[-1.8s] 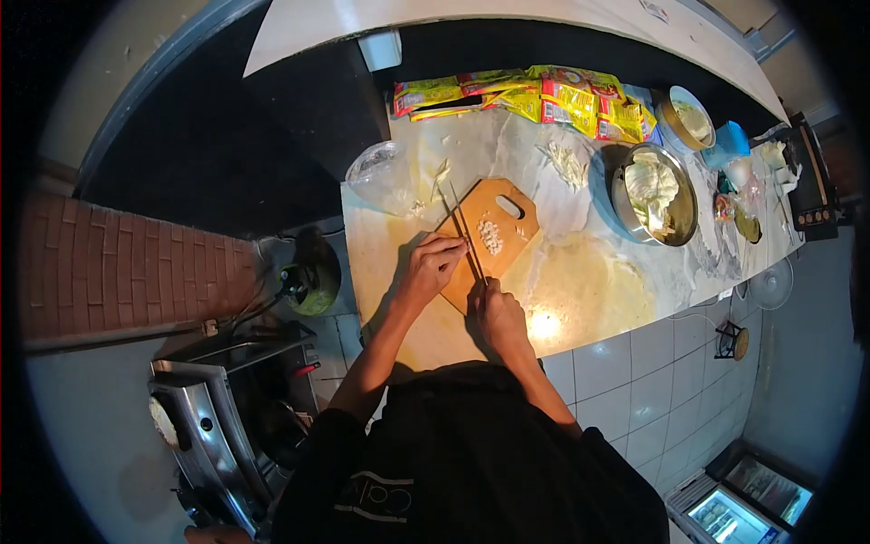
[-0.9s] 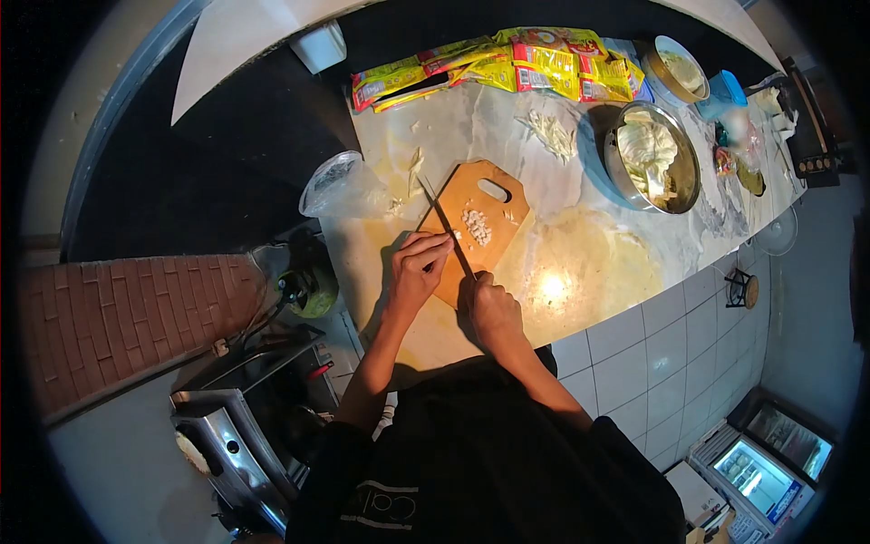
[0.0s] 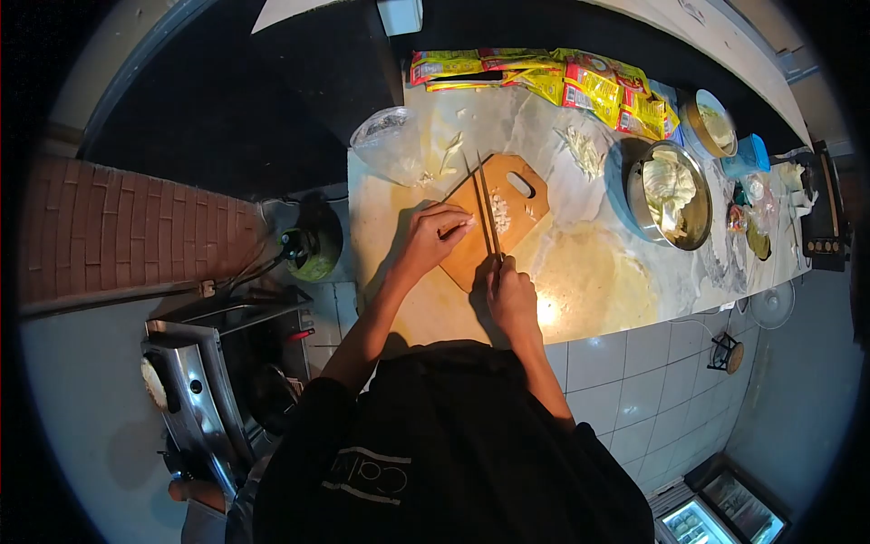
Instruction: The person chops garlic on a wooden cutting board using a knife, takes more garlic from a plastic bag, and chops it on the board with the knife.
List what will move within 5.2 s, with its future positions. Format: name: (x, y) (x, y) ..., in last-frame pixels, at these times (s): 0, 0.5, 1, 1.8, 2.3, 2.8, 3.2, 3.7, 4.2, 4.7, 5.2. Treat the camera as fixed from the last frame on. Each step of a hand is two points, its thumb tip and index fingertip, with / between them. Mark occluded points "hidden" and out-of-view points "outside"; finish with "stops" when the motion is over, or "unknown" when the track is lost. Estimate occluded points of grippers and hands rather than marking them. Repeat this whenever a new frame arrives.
kitchen knife: (491, 224) (487, 229) (474, 227) (471, 225) (472, 226) (486, 218) (481, 222) (479, 225) (480, 226) (470, 232) (474, 236)

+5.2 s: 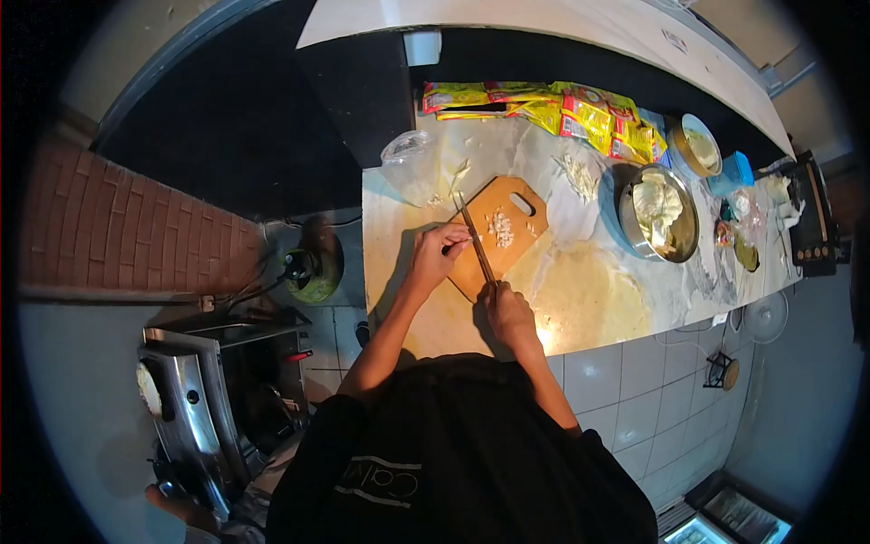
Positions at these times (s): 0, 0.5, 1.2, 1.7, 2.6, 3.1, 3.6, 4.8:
kitchen knife: (480, 253) (488, 244) (491, 250) (502, 244) (521, 245) (532, 252) (528, 262) (549, 230)
left hand: (467, 242)/(467, 229) (466, 245)/(468, 230) (469, 242)/(465, 218) (477, 239)/(474, 219) (488, 234)/(494, 216) (484, 234)/(488, 211) (469, 237)/(469, 213) (411, 117)/(404, 113)
right hand: (487, 294)/(498, 295) (496, 282)/(507, 291) (492, 287)/(502, 293) (506, 267)/(505, 290) (527, 274)/(531, 289) (537, 286)/(542, 296) (524, 295)/(529, 310) (562, 263)/(569, 272)

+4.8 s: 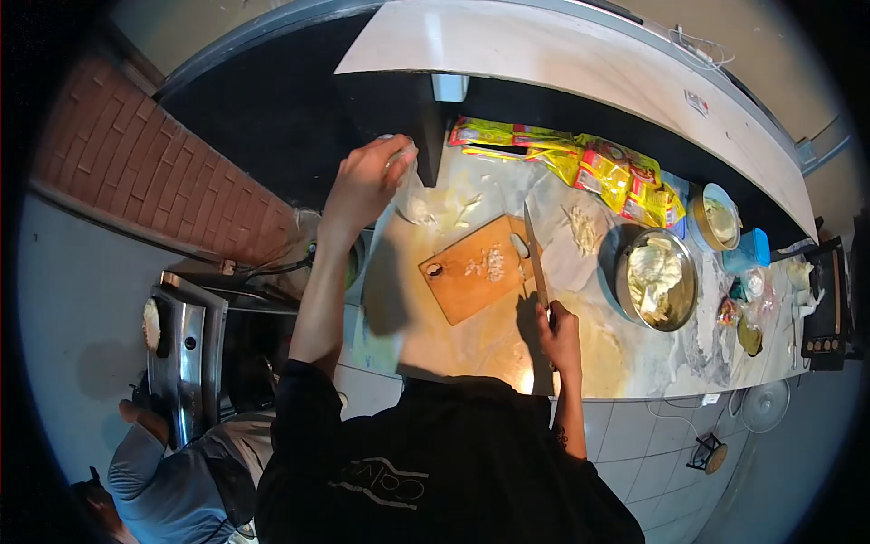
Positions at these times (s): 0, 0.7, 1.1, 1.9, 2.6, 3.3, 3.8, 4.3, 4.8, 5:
clear plastic bag: (411, 190) (418, 180) (423, 192) (426, 227) (431, 232) (437, 216) (443, 208) (448, 207) (454, 197) (453, 196)
left hand: (410, 151)/(409, 146) (407, 167)/(396, 142) (409, 185)/(412, 184) (403, 229)/(413, 224) (413, 215)/(430, 213) (411, 193)/(425, 190) (436, 212)/(438, 205) (430, 185)/(434, 184) (431, 192)/(444, 185) (432, 194)/(446, 180)
right hand: (540, 307)/(546, 317) (551, 304)/(561, 305) (543, 289)/(555, 286) (439, 225)/(443, 220) (451, 214)/(445, 212) (448, 217)/(446, 209) (453, 195)/(447, 196) (461, 198)/(457, 193) (468, 205)/(462, 179) (472, 201)/(458, 188)

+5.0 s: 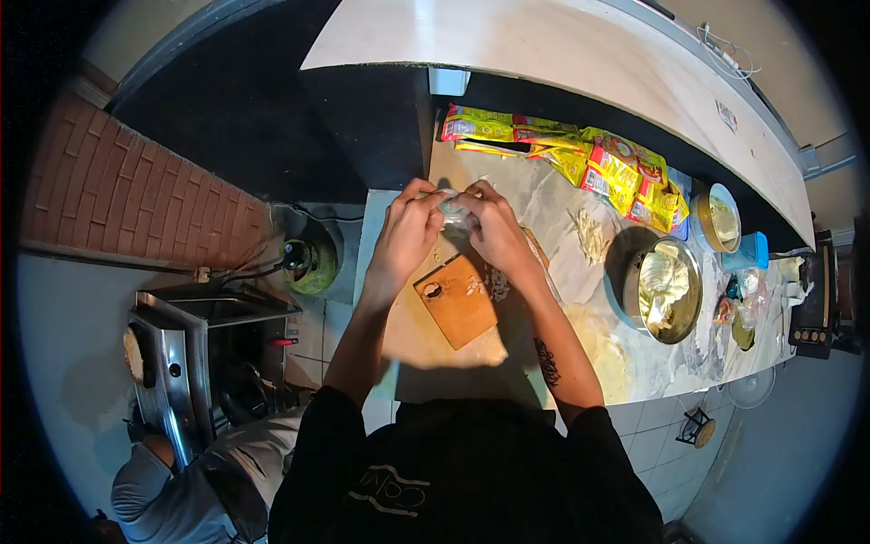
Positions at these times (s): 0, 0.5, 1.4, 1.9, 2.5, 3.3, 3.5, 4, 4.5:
kitchen knife: (546, 279) (546, 279) (546, 279) (546, 282) (545, 286) (589, 288) (589, 284) (594, 278) (559, 286)
wooden cutting board: (473, 288) (473, 288) (473, 288) (473, 288) (486, 287) (506, 312) (504, 315) (486, 287) (453, 290)
pile of chopped garlic: (495, 284) (495, 284) (495, 284) (495, 284) (495, 284) (516, 318) (514, 321) (502, 295) (465, 303)
left hand: (430, 211)/(446, 193) (437, 220)/(444, 199) (433, 219)/(432, 204) (434, 256)/(433, 227) (489, 342)/(465, 281) (486, 366)/(470, 318) (473, 369)/(459, 317) (433, 344)/(419, 284) (387, 316)/(407, 281)
right hand: (477, 218)/(461, 203) (457, 218)/(467, 214) (457, 211)/(465, 204) (516, 256)/(521, 247) (560, 328)/(566, 316) (573, 315)/(568, 322) (569, 316)/(568, 325) (564, 312)/(565, 315) (524, 334)/(540, 346)

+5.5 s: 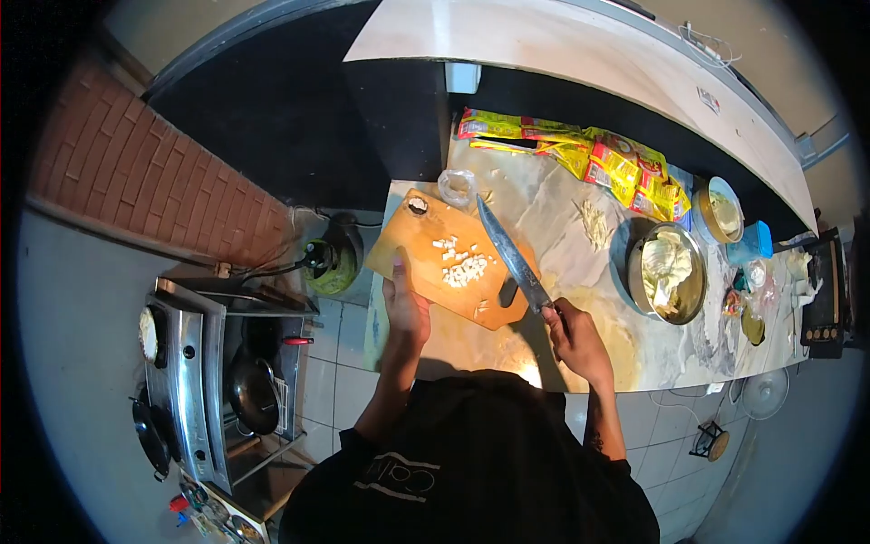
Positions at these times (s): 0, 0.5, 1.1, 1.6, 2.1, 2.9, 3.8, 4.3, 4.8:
kitchen knife: (523, 276) (503, 288) (516, 289) (507, 285) (506, 284) (526, 291) (524, 261) (510, 256) (509, 266)
wooden cutting board: (453, 258) (468, 259) (510, 263) (512, 263) (517, 262) (502, 276) (489, 279) stops
pile of chopped garlic: (464, 267) (477, 264) (506, 263) (495, 261) (493, 258) (515, 266) (511, 235) (492, 231) (491, 241)
left hand: (396, 257)/(402, 239) (434, 266)/(435, 250) (480, 272)/(482, 259) (482, 269)/(491, 271) (486, 268)/(491, 263) (464, 271)/(473, 266) (430, 221)/(425, 216) (444, 188)/(443, 175) (445, 202)/(462, 187)
right hand: (544, 313)/(550, 323) (521, 326)/(522, 337) (524, 322)/(524, 345) (517, 316)/(518, 343) (518, 317)/(516, 342) (536, 317)/(533, 341) (538, 287)/(538, 313) (529, 274)/(532, 302) (527, 283)/(533, 309)

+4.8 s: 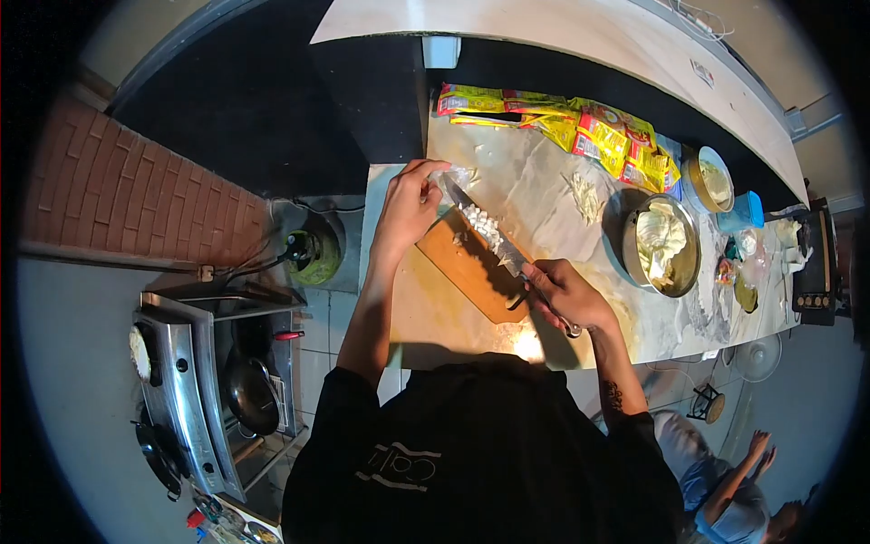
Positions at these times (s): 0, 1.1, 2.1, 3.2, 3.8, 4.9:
kitchen knife: (504, 250) (522, 238) (482, 173) (533, 270) (529, 281) (507, 262)
wooden cutting board: (476, 264) (476, 264) (476, 264) (476, 264) (485, 260) (487, 246)
clear plastic bag: (451, 181) (485, 215) (457, 187) (414, 161) stops
pile of chopped garlic: (484, 226) (489, 215) (453, 194) (416, 175) stops
left hand: (431, 186)/(448, 168) (469, 229)/(490, 204) (454, 194)/(458, 170) (397, 168)/(385, 136) (457, 275)/(438, 227) (497, 241)/(466, 190)
right hand: (526, 268)/(533, 294) (526, 236)/(534, 260) (494, 170)/(494, 170) (603, 317)/(578, 300) (549, 335)/(549, 333) (517, 305)/(521, 306)

